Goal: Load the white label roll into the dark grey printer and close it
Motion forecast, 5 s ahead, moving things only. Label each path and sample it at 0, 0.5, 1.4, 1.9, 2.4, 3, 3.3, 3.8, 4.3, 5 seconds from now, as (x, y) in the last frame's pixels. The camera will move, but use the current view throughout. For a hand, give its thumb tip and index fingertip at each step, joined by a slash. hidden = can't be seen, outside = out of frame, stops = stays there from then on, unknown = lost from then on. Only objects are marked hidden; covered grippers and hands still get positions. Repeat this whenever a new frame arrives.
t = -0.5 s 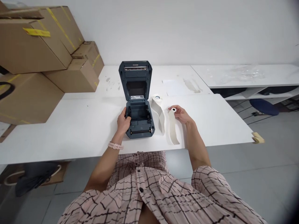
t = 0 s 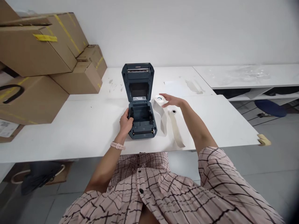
dark grey label printer: hidden hidden (141, 105) (140, 104) (140, 106) (142, 117) stops
large white label roll: (160, 101) (146, 104) (138, 115) (138, 115) (138, 119) stops
right hand: (162, 107)/(159, 95) (148, 112)/(143, 102) (139, 137)/(135, 128) (139, 138)/(137, 132) (155, 58)/(146, 61) (150, 125)/(155, 115) (151, 126)/(156, 115) (151, 127)/(155, 115) (142, 131)/(137, 118) (156, 132)/(156, 121)

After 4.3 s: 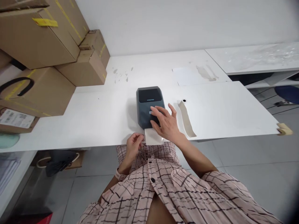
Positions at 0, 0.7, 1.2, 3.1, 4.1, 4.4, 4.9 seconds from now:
dark grey label printer: (151, 108) (151, 108) (152, 104) (149, 95) stops
large white label roll: (150, 107) (150, 107) (150, 107) (169, 96) stops
small white label roll: (184, 101) (184, 101) (184, 101) (184, 101) (148, 107) stops
left hand: (143, 134)/(142, 137) (137, 122)/(135, 112) (132, 108)/(131, 96) (140, 109)/(137, 98) (140, 108)/(138, 99) stops
right hand: (152, 120)/(148, 107) (167, 121)/(166, 110) (175, 105)/(170, 91) (173, 99)/(170, 81) (148, 110)/(144, 106) (155, 114)/(144, 113) (160, 130)/(148, 124)

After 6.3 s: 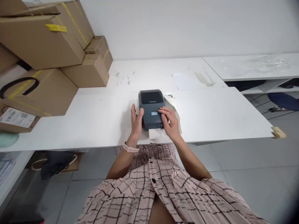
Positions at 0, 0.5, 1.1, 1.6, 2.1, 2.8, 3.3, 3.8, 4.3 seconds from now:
dark grey label printer: (152, 110) (153, 110) (152, 110) (153, 108) (152, 110) (151, 99) stops
small white label roll: hidden hidden hidden hidden hidden (151, 110) (151, 109) (152, 110) (199, 116)
left hand: (142, 110)/(133, 104) (148, 113)/(142, 106) (144, 130)/(147, 137) (155, 134)/(152, 139) (140, 123)/(138, 114) (147, 107)/(141, 98) (143, 109)/(137, 95) stops
right hand: (164, 114)/(160, 109) (162, 115)/(167, 106) (154, 121)/(152, 112) (153, 122)/(151, 116) (161, 124)/(162, 113) (158, 69)/(163, 50) (151, 106)/(149, 108) (151, 111)/(147, 110) (197, 119)/(184, 109)

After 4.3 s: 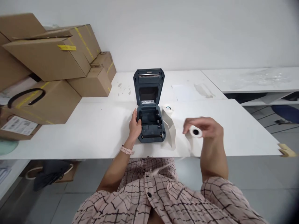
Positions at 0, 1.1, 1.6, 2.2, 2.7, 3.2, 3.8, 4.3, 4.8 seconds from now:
dark grey label printer: (149, 108) (150, 109) (150, 107) (149, 108) (149, 108) (149, 108) (151, 121) stops
large white label roll: (168, 111) (169, 105) (150, 116) stops
small white label roll: (196, 132) (180, 115) stops
left hand: (141, 118)/(136, 108) (140, 118)/(135, 109) (140, 119)/(135, 108) (141, 117)/(141, 110) (142, 119)/(140, 112) (148, 136)/(137, 123) (140, 128)/(132, 120) (144, 130)/(140, 121) unknown
right hand: (194, 134)/(181, 124) (167, 111)/(167, 101) (150, 125)/(146, 115) (148, 142)/(145, 132) (145, 146)/(144, 132) (166, 67)/(159, 68) (162, 129)/(165, 118) stops

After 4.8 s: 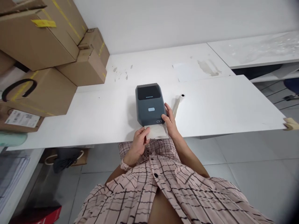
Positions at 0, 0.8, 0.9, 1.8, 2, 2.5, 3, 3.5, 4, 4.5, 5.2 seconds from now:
dark grey label printer: (150, 105) (149, 105) (150, 105) (148, 92) stops
large white label roll: (148, 102) (148, 102) (148, 102) (148, 102) (148, 102) (147, 102) (169, 87) (168, 85) (169, 90) stops
small white label roll: (182, 96) (182, 96) (182, 96) (182, 96) (182, 96) (182, 96) (182, 97) (181, 98) (181, 98) (147, 105) (149, 106)
right hand: (162, 114)/(164, 103) (158, 112)/(157, 105) (166, 113)/(166, 105) (154, 53)/(159, 42) (154, 54)/(157, 41) (147, 107)/(138, 93) (169, 98)/(160, 80) (164, 91)/(164, 77) (180, 101)/(177, 96) (148, 107)/(142, 104) (152, 129)/(146, 116)

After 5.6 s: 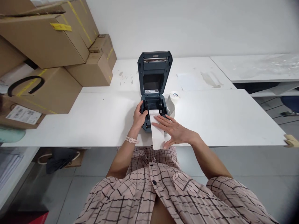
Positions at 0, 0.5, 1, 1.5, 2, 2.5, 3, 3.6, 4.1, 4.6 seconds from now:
dark grey label printer: (154, 96) (154, 96) (154, 96) (154, 96) (156, 101) (155, 111) (157, 112) (156, 112) (157, 109) (155, 99)
left hand: (147, 110)/(143, 100) (147, 110)/(144, 100) (148, 109)/(144, 101) (150, 109)/(143, 100) (149, 125)/(138, 113) (152, 118)/(141, 109) (152, 135)/(147, 135) (147, 133)/(146, 137) (140, 111)/(139, 101) (148, 110)/(142, 101)
right hand: (162, 149)/(151, 123) (165, 133)/(151, 124) (165, 131)/(150, 123) (165, 137)/(156, 115) (181, 59)/(164, 63) (164, 121)/(158, 111) (165, 122)/(160, 112) (157, 124)/(153, 116) (175, 116)/(175, 102) (165, 70)/(172, 51)

